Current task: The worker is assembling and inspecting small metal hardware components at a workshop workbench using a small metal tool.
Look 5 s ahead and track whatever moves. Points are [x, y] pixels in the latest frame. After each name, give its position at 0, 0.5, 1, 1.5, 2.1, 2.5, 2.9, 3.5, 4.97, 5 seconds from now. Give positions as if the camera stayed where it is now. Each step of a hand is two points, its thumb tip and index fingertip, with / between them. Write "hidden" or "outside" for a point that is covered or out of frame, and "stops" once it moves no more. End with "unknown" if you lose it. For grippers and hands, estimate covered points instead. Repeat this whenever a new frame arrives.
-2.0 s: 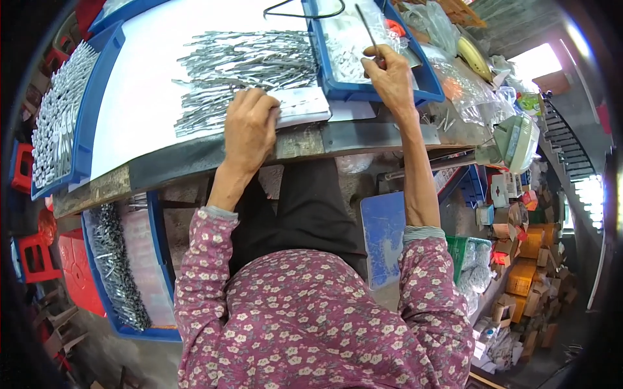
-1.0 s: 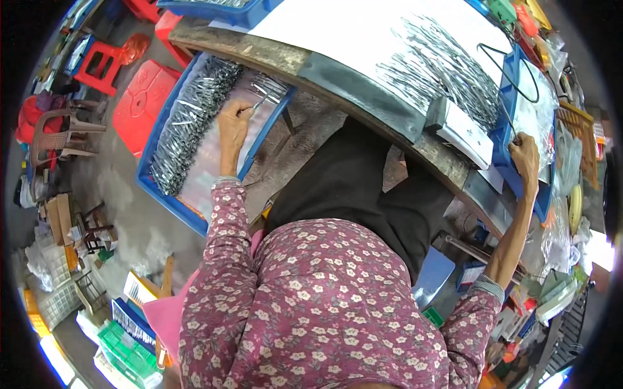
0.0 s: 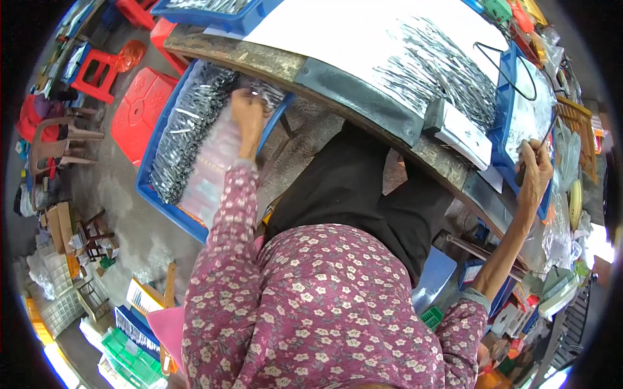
thin metal file tool with dark grip: [540, 146] [522, 168] [501, 173] [492, 162] [488, 162] [483, 161] [482, 171] [479, 167] [475, 157] [475, 157]
small white plastic sleeve: hidden [497, 167] [483, 164] [469, 158] [466, 158] [462, 157] [462, 163] [458, 163] [449, 159] [449, 158]
left hand: [258, 96]/[252, 91] outside unknown
right hand: [525, 143]/[524, 145] [506, 162]/[505, 163] [484, 167]/[485, 168] [469, 162]/[470, 163] [465, 165]/[466, 165] [459, 166]/[459, 166] [460, 172]/[461, 173] [457, 172]/[458, 170] [444, 171]/[446, 169] [443, 171]/[445, 169]

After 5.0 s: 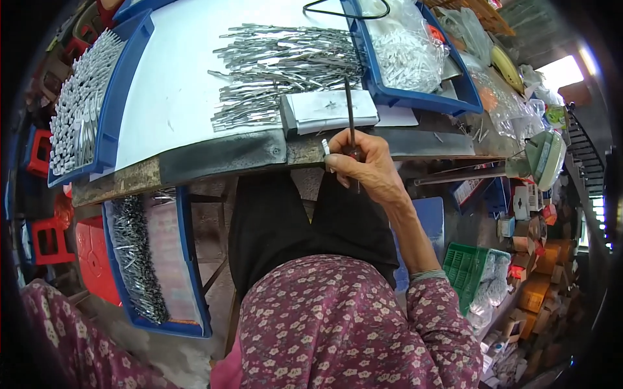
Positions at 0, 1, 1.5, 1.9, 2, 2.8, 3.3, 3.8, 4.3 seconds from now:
thin metal file tool with dark grip: [351, 126] [365, 131] [368, 126] [360, 128] [364, 127] [328, 198] [328, 192] [335, 186] hidden
small white plastic sleeve: [326, 148] [336, 149] [334, 135] [323, 136] [326, 135] [317, 155] [316, 155] [315, 155] hidden
slim metal strip: hidden hidden hidden [225, 107] [235, 113] [304, 153] [304, 152] [309, 153] hidden
left hand: [264, 24]/[277, 22] [238, 106]/[238, 100] [235, 106]/[233, 101] [218, 114]/[219, 109] [223, 121]/[225, 115] [299, 153]/[300, 145] [300, 149]/[304, 146] [304, 151]/[306, 146] [303, 115]/[304, 107]
right hand: [327, 165]/[330, 161] [338, 162]/[339, 154] [339, 148]/[337, 142] [330, 149]/[329, 140] [331, 149]/[331, 139] [342, 166]/[335, 156] [343, 168]/[333, 155] [349, 170]/[328, 155] [348, 114]/[335, 107]

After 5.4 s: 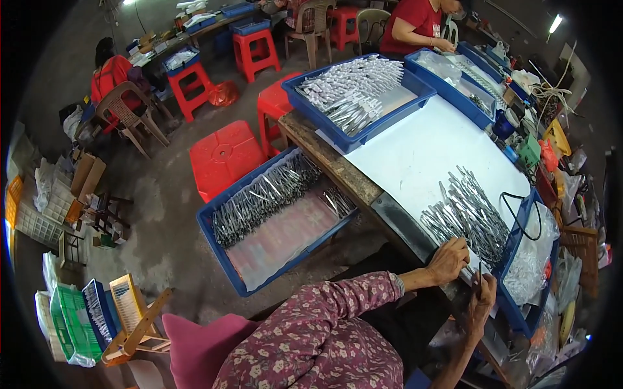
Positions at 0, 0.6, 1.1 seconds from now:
thin metal file tool with dark grip: [480, 275] [507, 285] [503, 290]
right hand: [479, 289]/[481, 274] [492, 274]/[496, 267] [488, 283]/[492, 278]

